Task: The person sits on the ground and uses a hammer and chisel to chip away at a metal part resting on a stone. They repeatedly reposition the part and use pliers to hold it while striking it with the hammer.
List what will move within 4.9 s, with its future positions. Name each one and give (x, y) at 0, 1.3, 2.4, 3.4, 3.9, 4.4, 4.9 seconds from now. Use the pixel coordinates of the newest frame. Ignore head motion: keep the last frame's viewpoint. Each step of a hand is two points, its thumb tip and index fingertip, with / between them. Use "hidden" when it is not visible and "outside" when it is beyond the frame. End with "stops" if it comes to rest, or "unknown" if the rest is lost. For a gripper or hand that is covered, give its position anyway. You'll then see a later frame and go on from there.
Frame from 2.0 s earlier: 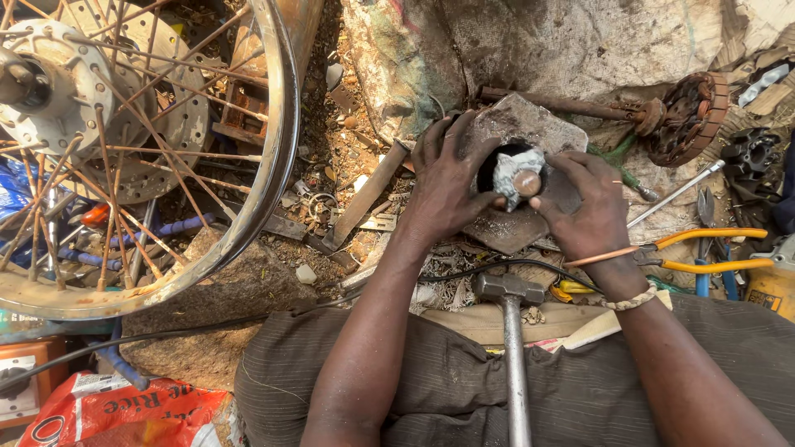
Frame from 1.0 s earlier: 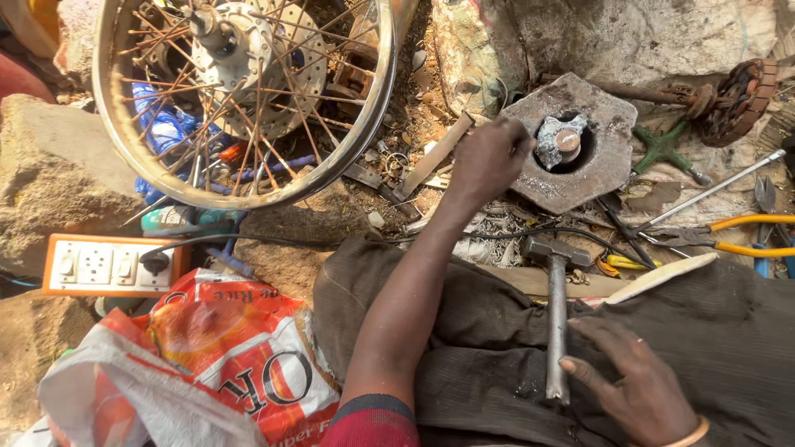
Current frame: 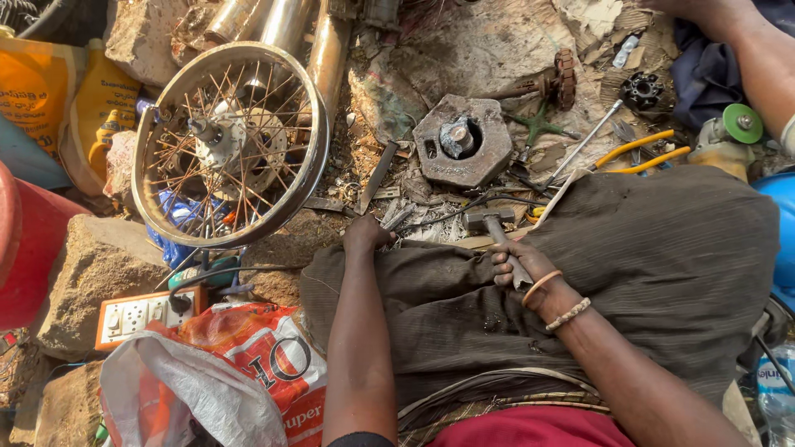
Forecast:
short steel chisel: (397, 219) (413, 166) hidden (541, 197) (489, 201) (489, 174) (432, 148)
red and white woven sack: (217, 385) (217, 385) (217, 385) (273, 395) (236, 339) stops
left hand: (395, 236)/(372, 225) (371, 92)/(371, 80) (459, 122)/(456, 123) (173, 316)/(165, 308) (373, 184)/(367, 176) (507, 173)/(506, 170) (448, 160)/(433, 176)
right hand: (495, 244)/(495, 247) (600, 414)/(567, 368) (532, 232)/(541, 201) (519, 201)/(516, 213) (487, 226)/(490, 209) (511, 224)/(534, 190) (521, 213)/(520, 200)

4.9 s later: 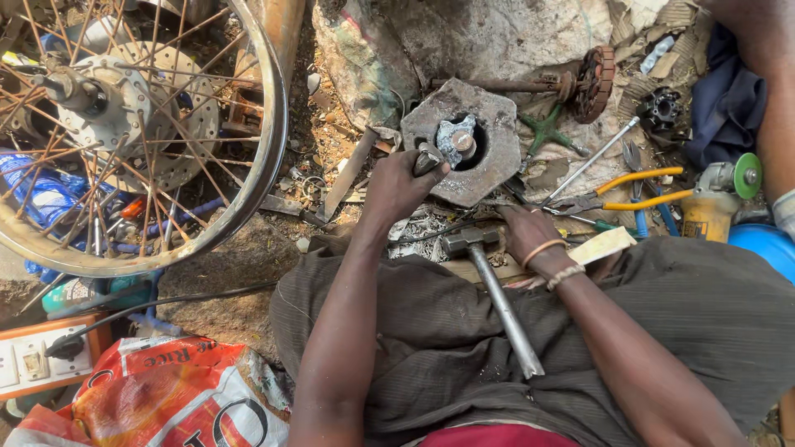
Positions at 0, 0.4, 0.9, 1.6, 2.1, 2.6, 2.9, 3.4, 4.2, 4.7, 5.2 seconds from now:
short steel chisel: (429, 160) (448, 230) (263, 348) hidden hidden hidden (342, 270) (346, 211) (390, 161) (443, 100) (456, 106)
black power cable: (435, 233) (499, 235) (519, 317) outside outside outside outside hidden hidden hidden hidden
left hand: (445, 174)/(421, 187) (446, 243)/(439, 223) (287, 331)/(262, 340) unknown
right hand: (507, 233)/(507, 215) (537, 228)/(540, 218) (680, 269)/(695, 253) outside (739, 227)/(743, 211) (743, 215)/(747, 204) (738, 159)/(743, 148) (717, 112)/(724, 103) (704, 31)/(717, 25) (499, 323)/(510, 281) (505, 274)/(496, 278)

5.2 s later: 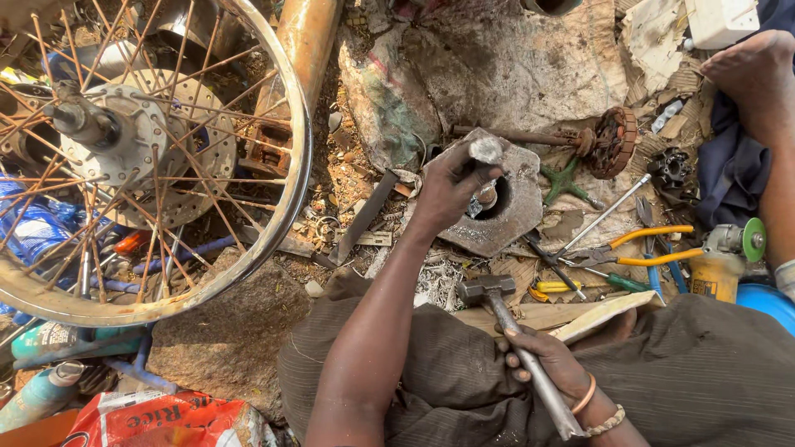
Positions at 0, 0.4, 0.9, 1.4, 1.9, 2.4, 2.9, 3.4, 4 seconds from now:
steel hammer: (512, 333) (519, 339) (619, 279) (663, 181) (586, 200) (746, 194) hidden hidden hidden
short steel chisel: (481, 161) (490, 168) (507, 171) (500, 167) (502, 161) (509, 161) (505, 157) stops
left hand: (498, 174)/(497, 153) (501, 178)/(497, 173) (506, 183)/(509, 165) (503, 179)/(502, 161) (512, 179)/(506, 164) (512, 180)/(507, 161) stops
right hand: (517, 329)/(506, 332) (510, 324)/(502, 322) (603, 312)/(607, 289) (615, 184)/(633, 160) (581, 216)/(599, 196) (624, 127)/(645, 115) (670, 78)/(693, 71) (677, 88)/(699, 85) (672, 80)/(697, 79)

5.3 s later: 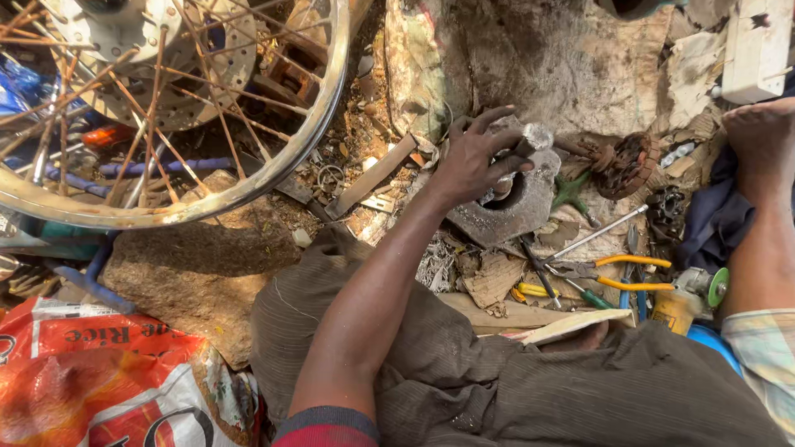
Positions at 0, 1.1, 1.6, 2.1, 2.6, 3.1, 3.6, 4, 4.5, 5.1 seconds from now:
steel hammer: hidden hidden hidden (761, 181) (609, 183) hidden hidden hidden (624, 212) (604, 198)
left hand: (529, 165)/(526, 155) (525, 168)/(524, 147) (531, 163)/(532, 145) (535, 168)/(540, 137) (531, 166)/(529, 155) (526, 174)/(524, 159) (524, 173)/(520, 160) (524, 166)/(522, 155) (524, 167)/(518, 157) (529, 161)/(527, 145)
right hand: (708, 140)/(728, 142) (724, 138)/(739, 141) (724, 146)/(740, 151) (680, 209)/(698, 216) (619, 235)/(635, 243) (682, 169)/(694, 176) (727, 139)/(734, 143) (703, 199)/(712, 209) (618, 256)/(627, 267) (613, 251)/(620, 262)

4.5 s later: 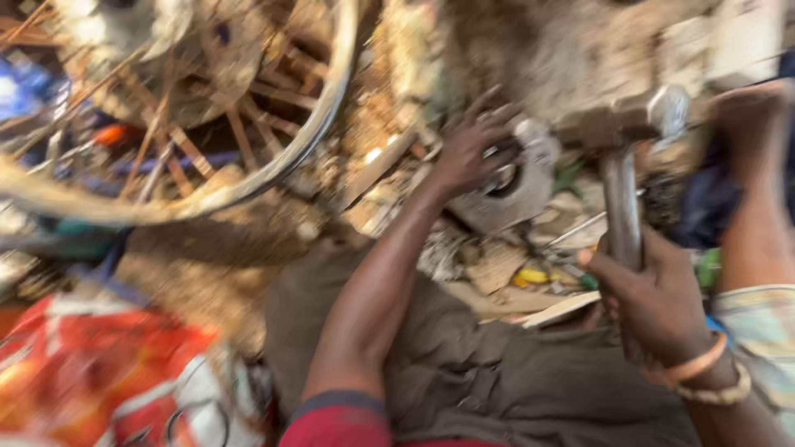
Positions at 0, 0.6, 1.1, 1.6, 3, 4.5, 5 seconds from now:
steel hammer: (620, 192) (600, 180) hidden hidden (501, 301) stops
short steel chisel: (515, 139) (516, 137) (524, 136) (519, 137) (478, 115) (488, 148) (503, 144)
silvery metal part with round stub: (499, 178) (499, 178) (499, 178) (499, 178) (499, 178) (488, 157) (497, 147)
left hand: (521, 154)/(515, 145) (526, 148)/(523, 132) (525, 158)/(522, 144) (521, 156)/(517, 140) (495, 143)/(486, 124) (487, 169)/(486, 138) (495, 165)/(485, 143)
right hand: (615, 235)/(624, 245) (610, 231)/(617, 241) (677, 153)/(677, 162) (734, 94)/(723, 113) (499, 321)/(502, 324) (484, 319)/(483, 322) (492, 314)/(490, 317)

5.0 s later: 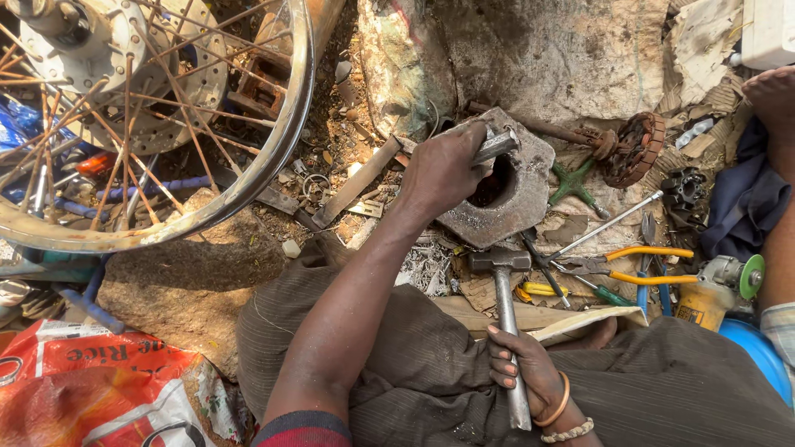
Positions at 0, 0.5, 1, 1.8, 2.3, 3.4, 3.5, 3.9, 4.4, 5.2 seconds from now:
steel hammer: (507, 314) (506, 316) (503, 316) (504, 314) (507, 314) (583, 155) (587, 162) hidden hidden hidden
short steel chisel: (493, 148) (499, 152) (498, 165) (484, 120) (490, 134) (510, 128) (506, 130) (519, 128) (521, 131) (518, 135)
silvery metal part with round stub: (486, 151) (509, 192) (508, 178) (490, 177) stops
left hand: (487, 171)/(473, 148) (509, 190)/(485, 166) (504, 197)/(487, 174) (498, 139)/(490, 137) (506, 152)/(493, 126) (516, 152)/(517, 132) (515, 152)/(517, 124) (524, 151)/(522, 139) (523, 148)/(523, 125) (520, 155)/(518, 139)
right hand: (494, 329)/(493, 332) (493, 330)/(493, 333) (491, 330)/(494, 336) (493, 331)/(492, 335) (497, 330)/(496, 334) (575, 196)/(602, 197) (566, 205)/(599, 212) (719, 84)/(747, 96) (711, 90)/(744, 92) (717, 81)/(747, 102)

